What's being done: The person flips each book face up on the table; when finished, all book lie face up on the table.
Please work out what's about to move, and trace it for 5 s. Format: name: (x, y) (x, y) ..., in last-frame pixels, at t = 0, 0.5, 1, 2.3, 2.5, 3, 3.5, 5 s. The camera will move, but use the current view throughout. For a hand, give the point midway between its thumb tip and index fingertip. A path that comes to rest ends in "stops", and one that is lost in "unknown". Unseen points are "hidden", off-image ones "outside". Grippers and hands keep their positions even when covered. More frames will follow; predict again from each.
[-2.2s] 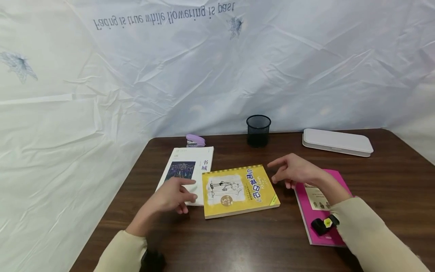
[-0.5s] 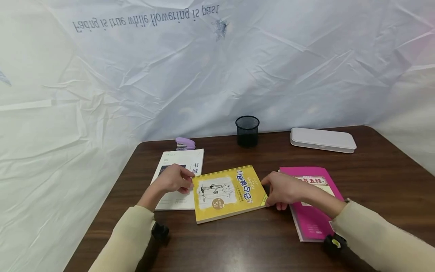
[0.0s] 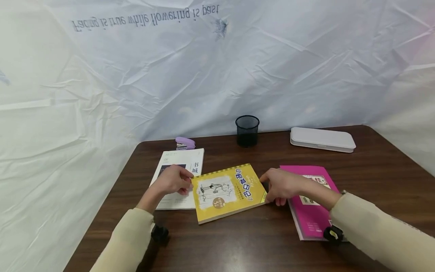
yellow cartoon book: (228, 192) (227, 192) (226, 189) (230, 186) (230, 183) (232, 178) (232, 175) (230, 171)
left hand: (193, 184) (190, 189) (188, 194) (207, 207) (210, 203) (212, 197) (213, 192) (211, 186)
right hand: (264, 194) (263, 187) (262, 181) (255, 165) (253, 168) (254, 172) (255, 172) (252, 169)

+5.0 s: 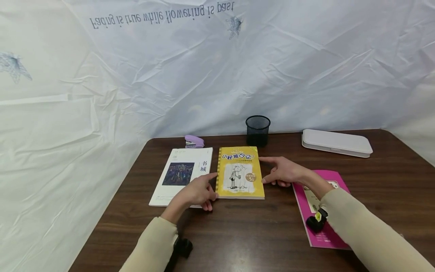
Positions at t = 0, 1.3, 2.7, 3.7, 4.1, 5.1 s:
left hand: (220, 186) (252, 190) (318, 226) (310, 226) (304, 222) (300, 221)
right hand: (262, 170) (297, 152) (339, 176) (341, 177) (342, 178) (347, 175)

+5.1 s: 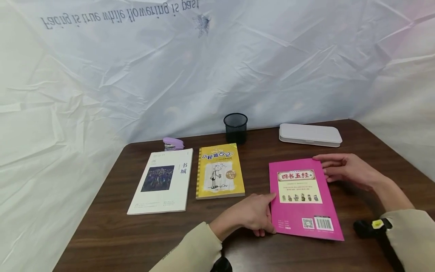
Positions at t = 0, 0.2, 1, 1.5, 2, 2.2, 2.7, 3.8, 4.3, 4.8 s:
pink illustrated book: (302, 196) (302, 196) (298, 191) (294, 184) (292, 175) (290, 171) (289, 166) (284, 168) (278, 176) (270, 179)
left hand: (279, 215) (280, 216) (280, 219) (273, 211) (265, 199) (264, 195) (260, 189) (251, 172) (245, 182) (238, 190)
right hand: (321, 166) (322, 166) (321, 162) (322, 161) (323, 160) (324, 158) (328, 149) (326, 148) (316, 155) (305, 164)

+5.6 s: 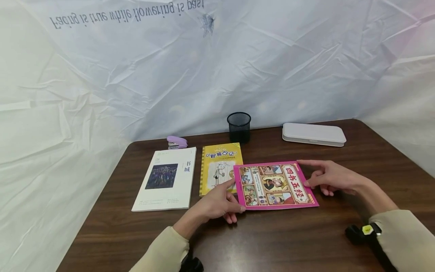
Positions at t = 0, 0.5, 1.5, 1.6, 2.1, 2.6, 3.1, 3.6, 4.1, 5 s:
pink illustrated book: (273, 185) (274, 185) (274, 186) (273, 186) (273, 186) (270, 185) (269, 183) (271, 180) (273, 180) (279, 177)
left hand: (244, 194) (243, 194) (235, 169) (235, 169) (237, 171) (235, 178) (235, 186) (241, 191) (250, 191) (261, 193)
right hand: (305, 173) (304, 175) (312, 190) (312, 192) (312, 194) (312, 187) (313, 180) (304, 172) (302, 173) (303, 187)

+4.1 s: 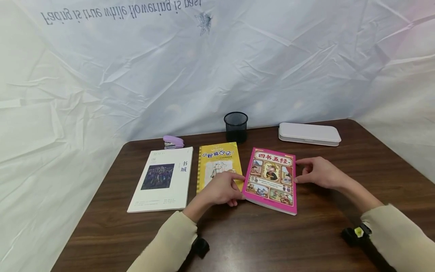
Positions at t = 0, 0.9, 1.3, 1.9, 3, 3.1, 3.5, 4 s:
pink illustrated book: (271, 179) (276, 177) (277, 174) (276, 169) stops
left hand: (248, 190) (258, 192) (260, 191) (264, 188) stops
right hand: (298, 172) (300, 186) (301, 184) (303, 179) stops

